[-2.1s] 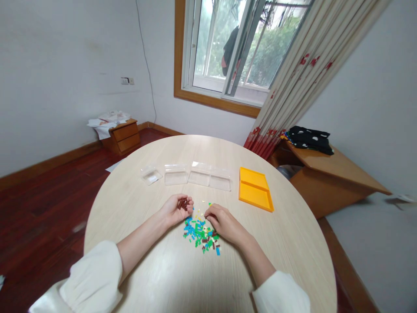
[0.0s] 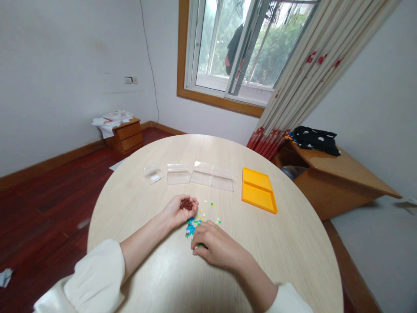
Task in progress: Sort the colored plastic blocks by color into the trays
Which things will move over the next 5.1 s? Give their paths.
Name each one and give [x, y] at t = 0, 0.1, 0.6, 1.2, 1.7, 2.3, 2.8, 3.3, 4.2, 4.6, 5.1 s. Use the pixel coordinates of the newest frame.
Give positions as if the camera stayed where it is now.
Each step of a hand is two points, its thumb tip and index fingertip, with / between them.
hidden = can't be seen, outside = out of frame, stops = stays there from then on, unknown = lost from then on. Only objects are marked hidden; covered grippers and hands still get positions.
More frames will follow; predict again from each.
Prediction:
handful of brown blocks: [186, 204] [188, 205] [194, 212] [188, 206] [188, 206] [190, 208] [195, 214] [188, 207] stops
left hand: [191, 198]/[192, 196] [191, 198]/[195, 197] [198, 204]/[201, 203] [195, 202]/[193, 202] [195, 201]/[193, 202] [195, 202]/[196, 203] [201, 208]/[202, 208] [195, 200]/[192, 202] [198, 205]/[194, 205] stops
right hand: [193, 250]/[192, 253] [193, 247]/[192, 248] [210, 213]/[205, 211] [220, 233]/[215, 237] [219, 231]/[214, 231] [220, 221]/[217, 222] [216, 217]/[213, 218] [215, 237]/[213, 235] [223, 242]/[220, 244] [223, 247]/[219, 247] [224, 243]/[221, 247]

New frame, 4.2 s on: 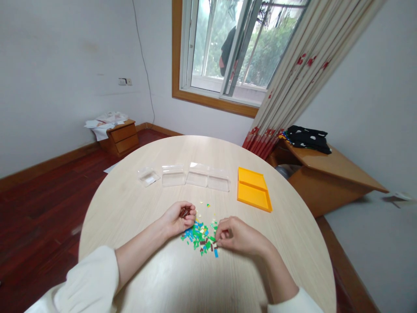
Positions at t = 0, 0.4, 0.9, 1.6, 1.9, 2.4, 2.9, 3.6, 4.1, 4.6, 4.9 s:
handful of brown blocks: [185, 211] [184, 211] [184, 211] [184, 212] [184, 212] [194, 221] [184, 210] [185, 211] [189, 215] [193, 221] [183, 210]
left hand: [194, 206]/[190, 207] [193, 206]/[189, 206] [192, 206]/[188, 206] [192, 206]/[189, 206] [192, 205]/[190, 206] [198, 209]/[207, 217] [191, 204]/[189, 204] [191, 204]/[188, 205] [195, 209]/[197, 207] [199, 213]/[201, 213] [192, 205]/[188, 205]
right hand: [219, 242]/[216, 245] [218, 248]/[215, 248] [220, 244]/[217, 248] [216, 242]/[218, 245] [218, 240]/[218, 243] [215, 224]/[215, 227] [217, 220]/[215, 222] [213, 236]/[207, 239] [216, 230]/[212, 232] [210, 223]/[208, 222] [212, 253]/[210, 246]

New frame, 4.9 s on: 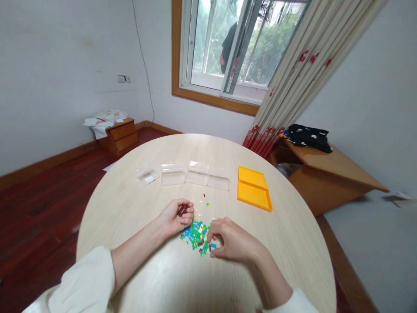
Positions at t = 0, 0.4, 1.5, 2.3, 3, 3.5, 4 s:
handful of brown blocks: [182, 210] [184, 211] [180, 206] [184, 209] [198, 216] [241, 181] [248, 193]
left hand: [192, 204]/[188, 204] [193, 206]/[190, 206] [187, 200]/[182, 200] [187, 202]/[194, 199] [203, 208]/[208, 205] [244, 173]/[250, 172] [248, 170]/[255, 174]
right hand: [212, 253]/[210, 245] [215, 245]/[212, 243] [204, 243]/[200, 248] [202, 248]/[200, 252] [223, 220]/[221, 227] [227, 248]/[229, 252] [227, 248]/[229, 252]

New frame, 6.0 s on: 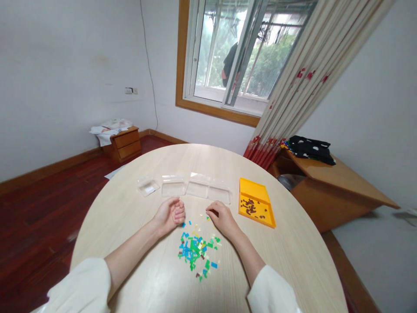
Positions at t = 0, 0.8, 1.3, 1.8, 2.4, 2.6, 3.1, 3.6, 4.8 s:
small brown block: [207, 212] [193, 214] hidden hidden [198, 233] hidden hidden hidden hidden
left hand: [180, 198]/[179, 206] [187, 207]/[196, 213] [183, 205]/[176, 208] [181, 203]/[188, 204] [191, 211]/[204, 224] [187, 210]/[193, 216] [177, 203]/[172, 207] [178, 204]/[173, 207] [173, 201]/[163, 209]
right hand: [208, 211]/[205, 213] [196, 213]/[192, 215] [209, 233]/[207, 236] [204, 257]/[201, 262] [206, 233]/[201, 234] [205, 234]/[200, 232] [182, 253]/[177, 256] [184, 260]/[181, 262] [185, 243]/[180, 242]

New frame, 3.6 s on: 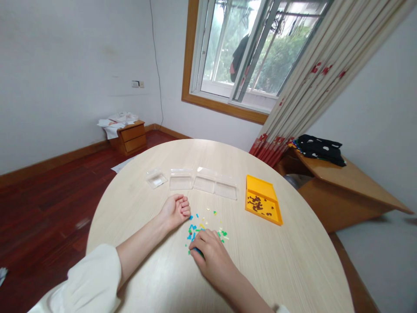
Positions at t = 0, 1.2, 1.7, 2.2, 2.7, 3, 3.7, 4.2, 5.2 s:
few small brown blocks: hidden hidden hidden hidden [193, 219] [192, 210] [250, 188] [264, 203] hidden
left hand: [186, 197]/[181, 199] [182, 194]/[172, 201] [184, 196]/[174, 203] [189, 200]/[182, 203] [197, 209]/[200, 210] [196, 201]/[195, 200] [253, 173]/[260, 181] [260, 176]/[265, 184] [191, 209]/[180, 218]
right hand: [192, 250]/[189, 252] [193, 234]/[188, 233] [194, 233]/[190, 237] [204, 225]/[200, 226] [214, 223]/[213, 217] [230, 227]/[225, 221] [230, 238]/[222, 234] [233, 237]/[226, 236] [231, 225]/[225, 225]

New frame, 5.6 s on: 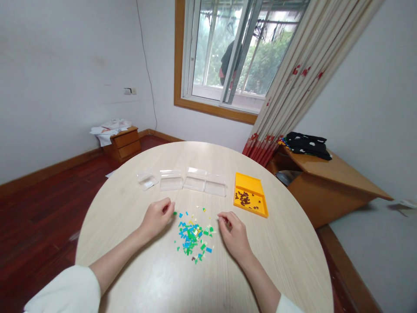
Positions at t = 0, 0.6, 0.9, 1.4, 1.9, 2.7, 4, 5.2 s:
left hand: [174, 204]/[166, 214] [181, 205]/[180, 208] [173, 202]/[173, 206] [174, 204]/[174, 209] [173, 202]/[174, 206] [174, 204]/[174, 207] [183, 236]/[191, 214] [170, 207]/[174, 207]
right hand: [221, 218]/[217, 218] [219, 218]/[213, 214] [223, 222]/[215, 219] [199, 256]/[194, 257] [194, 255]/[193, 260] [263, 201]/[258, 196] [205, 234]/[200, 224] [222, 221]/[216, 222]

